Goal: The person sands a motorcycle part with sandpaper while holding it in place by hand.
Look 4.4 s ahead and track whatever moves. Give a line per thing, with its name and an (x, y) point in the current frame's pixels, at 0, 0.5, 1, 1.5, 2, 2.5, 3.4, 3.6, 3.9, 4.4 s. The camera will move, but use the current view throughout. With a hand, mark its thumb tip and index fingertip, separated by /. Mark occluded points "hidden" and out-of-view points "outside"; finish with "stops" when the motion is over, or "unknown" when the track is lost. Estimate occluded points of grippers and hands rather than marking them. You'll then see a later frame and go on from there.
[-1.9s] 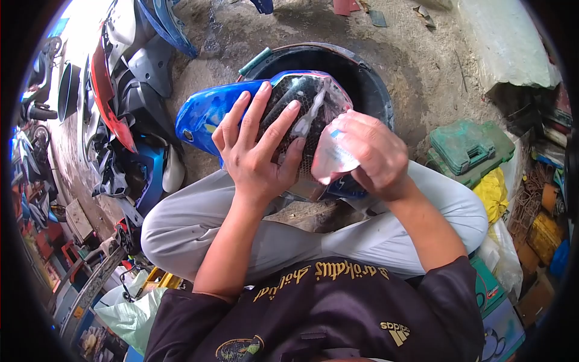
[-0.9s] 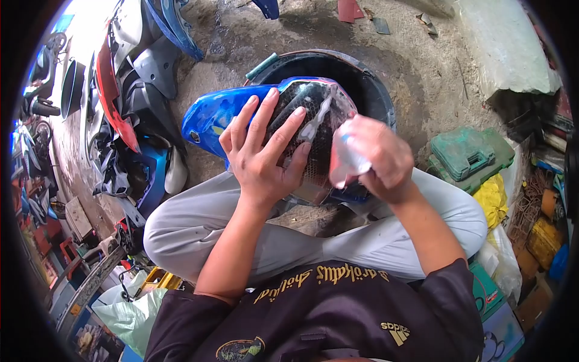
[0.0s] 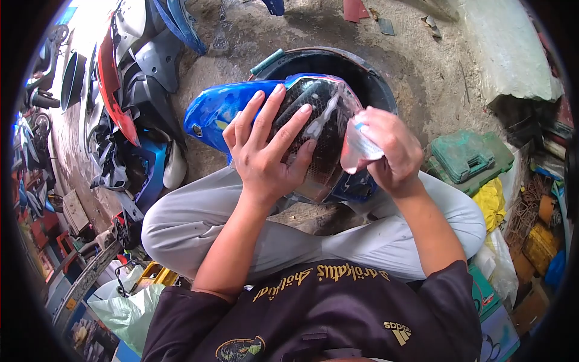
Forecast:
folded reddish sandpaper: (360, 143) (359, 139) (360, 135) (364, 144) (355, 140) (356, 148) (349, 137) (350, 138) (344, 129) (347, 125)
blue motorcycle headlight fairing: (291, 127) (291, 127) (291, 126) (290, 127) (288, 129) (288, 131) (286, 144) stops
right hand: (350, 146)/(364, 126) (352, 138)/(362, 122) (353, 136)/(365, 121) (363, 140)/(362, 125) (360, 135)/(359, 126) (365, 142)/(362, 136) (364, 135)/(358, 127) (367, 138)/(360, 132) (360, 127)/(354, 120) (357, 130)/(357, 123)

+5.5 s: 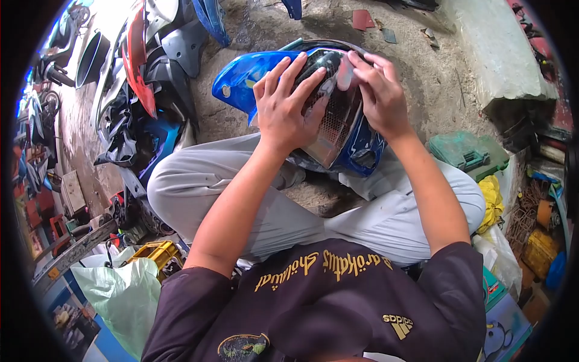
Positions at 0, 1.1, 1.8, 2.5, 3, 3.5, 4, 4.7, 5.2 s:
folded reddish sandpaper: (346, 73) (344, 72) (356, 84) (336, 56) (335, 53) (344, 64) (334, 54) (342, 85) (349, 73)
right hand: (358, 80)/(355, 67) (357, 81)/(355, 72) (362, 91)/(358, 72) (344, 70)/(343, 46) (341, 69)/(338, 47) (348, 78)/(347, 57) (343, 67)/(342, 47) (350, 93)/(349, 77) (354, 87)/(356, 69)

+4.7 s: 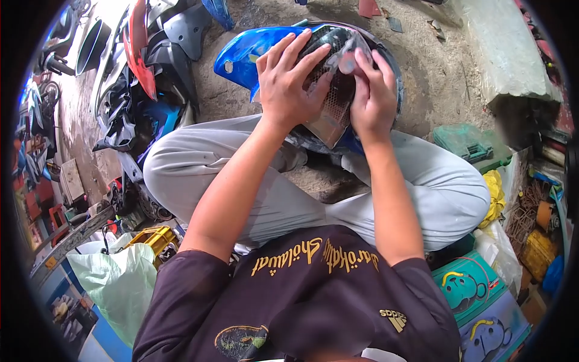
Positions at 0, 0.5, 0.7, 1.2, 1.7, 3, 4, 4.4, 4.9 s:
folded reddish sandpaper: (349, 62) (356, 52) (353, 35) (350, 36) (348, 41) (358, 41) (355, 75) (348, 79) (344, 76)
blue motorcycle headlight fairing: (307, 76) (308, 75) (308, 76) (309, 77) (309, 76) (309, 73) (310, 62) stops
right hand: (357, 72)/(356, 54) (361, 67)/(364, 48) (363, 50)/(364, 30) (361, 50)/(362, 29) (359, 56)/(359, 33) (368, 58)/(370, 34) (364, 84)/(364, 71) (364, 81)/(361, 70) (360, 79)/(357, 76)

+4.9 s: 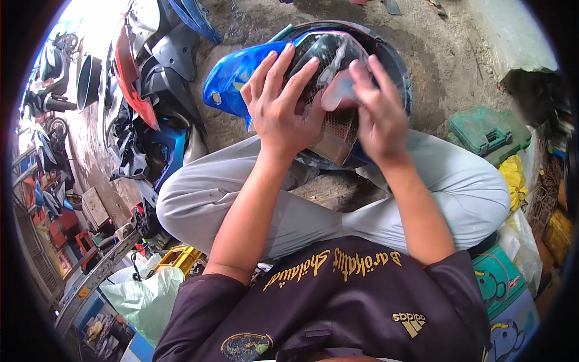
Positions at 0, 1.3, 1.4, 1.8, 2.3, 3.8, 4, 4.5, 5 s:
folded reddish sandpaper: (339, 92) (357, 91) (354, 90) (359, 86) (355, 68) (351, 59) (356, 82) (332, 78) (334, 68)
blue motorcycle headlight fairing: (299, 87) (301, 80) (301, 80) (302, 81) (303, 81) (301, 84) (300, 86) (294, 91) (290, 102)
left hand: (319, 91)/(317, 62) (316, 94)/(313, 63) (316, 94)/(313, 63) (318, 93)/(315, 63) (318, 92)/(316, 62) (316, 93)/(313, 62) (316, 93)/(313, 62) (309, 90)/(314, 64) (277, 104)/(276, 78)
right hand: (358, 93)/(354, 90) (369, 99)/(360, 74) (369, 94)/(362, 69) (370, 97)/(368, 76) (373, 83)/(372, 70) (372, 72)/(369, 59) (376, 80)/(374, 72) (359, 84)/(352, 75) (357, 76)/(353, 68)

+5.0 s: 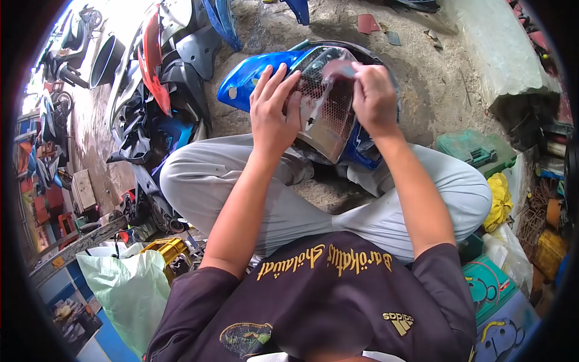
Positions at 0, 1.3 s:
folded reddish sandpaper: (339, 71) (320, 94)
right hand: (356, 79)/(354, 71) (340, 82)/(328, 74)

